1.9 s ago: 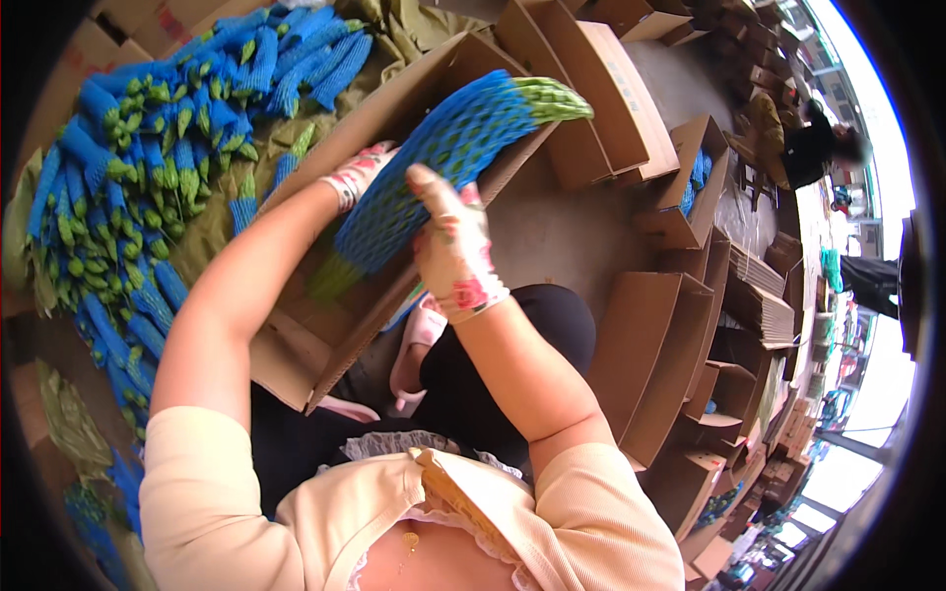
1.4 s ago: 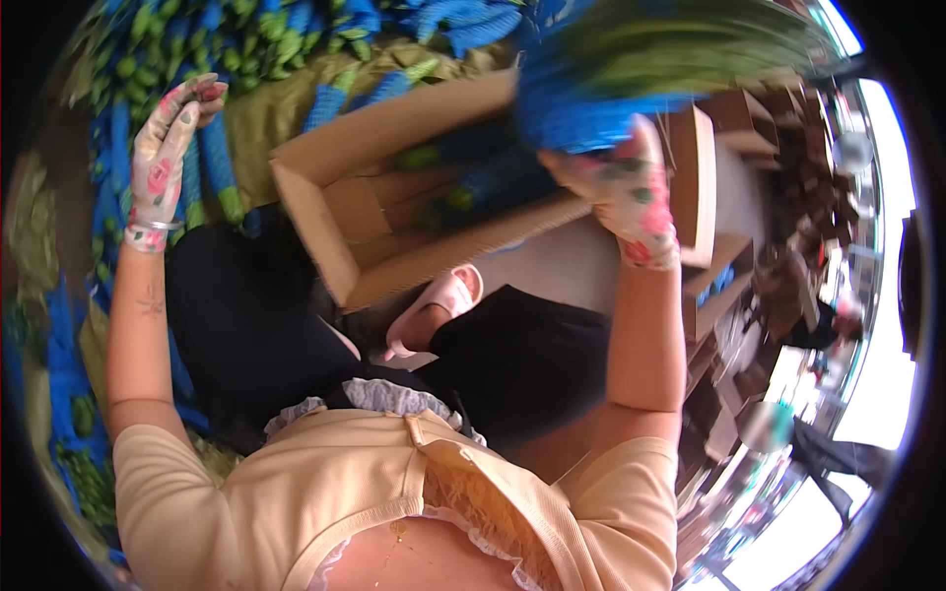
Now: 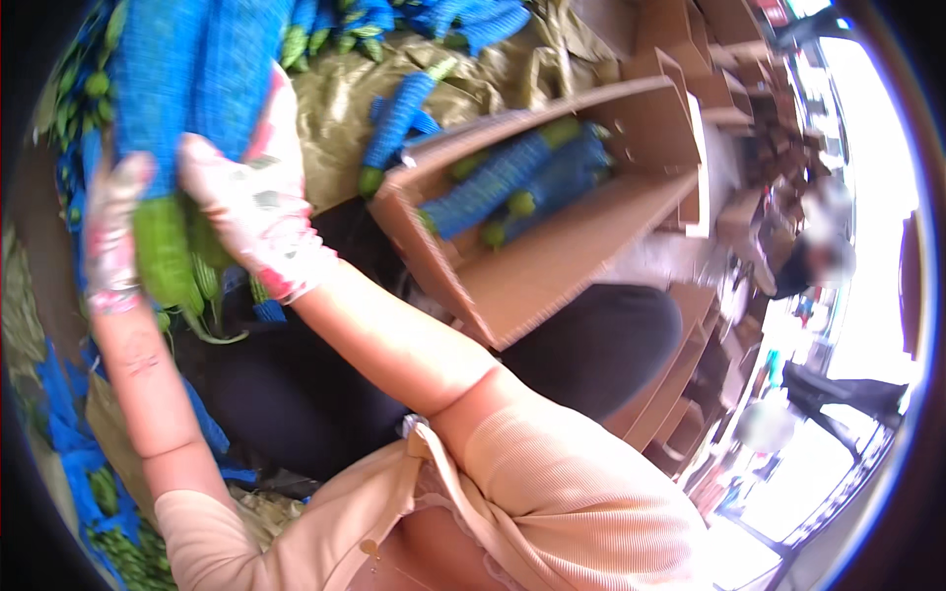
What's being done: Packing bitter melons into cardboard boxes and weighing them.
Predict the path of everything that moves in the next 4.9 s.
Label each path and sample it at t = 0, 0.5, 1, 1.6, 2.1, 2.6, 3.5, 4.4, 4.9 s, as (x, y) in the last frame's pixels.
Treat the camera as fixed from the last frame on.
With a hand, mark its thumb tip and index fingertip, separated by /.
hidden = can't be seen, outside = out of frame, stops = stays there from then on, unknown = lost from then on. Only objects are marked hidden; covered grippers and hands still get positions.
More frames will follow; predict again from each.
bitter melon in blue net: (236, 81) (657, 222) (529, 224) stops
long-stemmed bitter melon in blue net: (154, 103) (142, 170) (517, 167) (523, 183) stops
bent bitter melon in blue net: hidden hidden hidden hidden hidden hidden (94, 267) (325, 131) (576, 168)
left hand: (151, 152)/(157, 107) (144, 272)/(147, 131) (542, 240)/(476, 120) (533, 154)/(536, 114) (166, 173)/(164, 155) (289, 222)/(286, 202) (89, 271)/(78, 286) (192, 306)/(166, 213) (459, 208)/(490, 155)
right hand: (185, 151)/(268, 60) (727, 249)/(730, 205) (633, 192)/(615, 162) (678, 216)/(674, 193) (665, 209)/(661, 182) (489, 217)/(448, 192) (553, 205)/(551, 190) (635, 254)/(641, 211) (668, 321)/(687, 294)

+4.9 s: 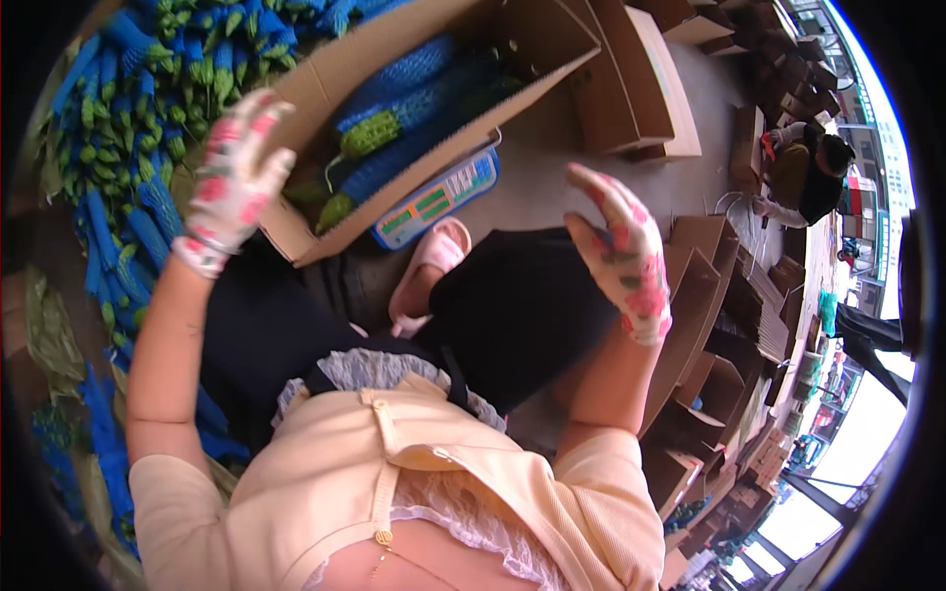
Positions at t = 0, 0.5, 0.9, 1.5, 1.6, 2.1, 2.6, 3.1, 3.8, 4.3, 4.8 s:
bitter melon in blue net: (414, 151) (414, 151) (398, 173) (596, 235) (614, 242) hidden hidden hidden hidden hidden hidden
long-stemmed bitter melon in blue net: (414, 108) (414, 108) (432, 134) (642, 219) (638, 218) hidden hidden hidden hidden hidden hidden
bent bitter melon in blue net: (392, 81) (403, 91) (411, 97) (628, 195) (630, 192) hidden hidden hidden hidden hidden hidden
cardboard box of bitter melons: (414, 118) (358, 172) (390, 146) (632, 218) (632, 220) (615, 219) stops
empty cardboard box with green print: (613, 81) (613, 81) (613, 81) (613, 81) (613, 81) (630, 58) (631, 57) (454, 12) (414, 75) outside outside
digital weighing scale: (432, 192) (432, 192) (432, 192) (432, 192) (432, 192) (432, 192) (405, 146) stops
olive-green woven sack: (415, 42) (415, 42) (415, 42) (415, 42) (415, 42) (415, 42) (415, 42) (415, 42) (415, 42) (365, 59) (384, 48)
left hand: (278, 155)/(285, 105) (215, 208)/(225, 197) (221, 198)/(225, 199) (604, 236)/(607, 245) (597, 191)/(603, 197) (290, 246)/(284, 243) (326, 212)/(333, 212) (329, 187)/(322, 183) (192, 188)/(147, 163) (331, 109)/(287, 99) (505, 77)/(508, 66)
right hand: (575, 220)/(579, 173) (498, 104)/(475, 69) (498, 166)/(502, 160) (686, 238)/(689, 235) (683, 210)/(687, 202) (643, 103)/(666, 83) (657, 89)/(663, 91) (552, 75)/(549, 68) (492, 127)/(502, 119) (685, 125)/(688, 117) (707, 143)/(707, 141)

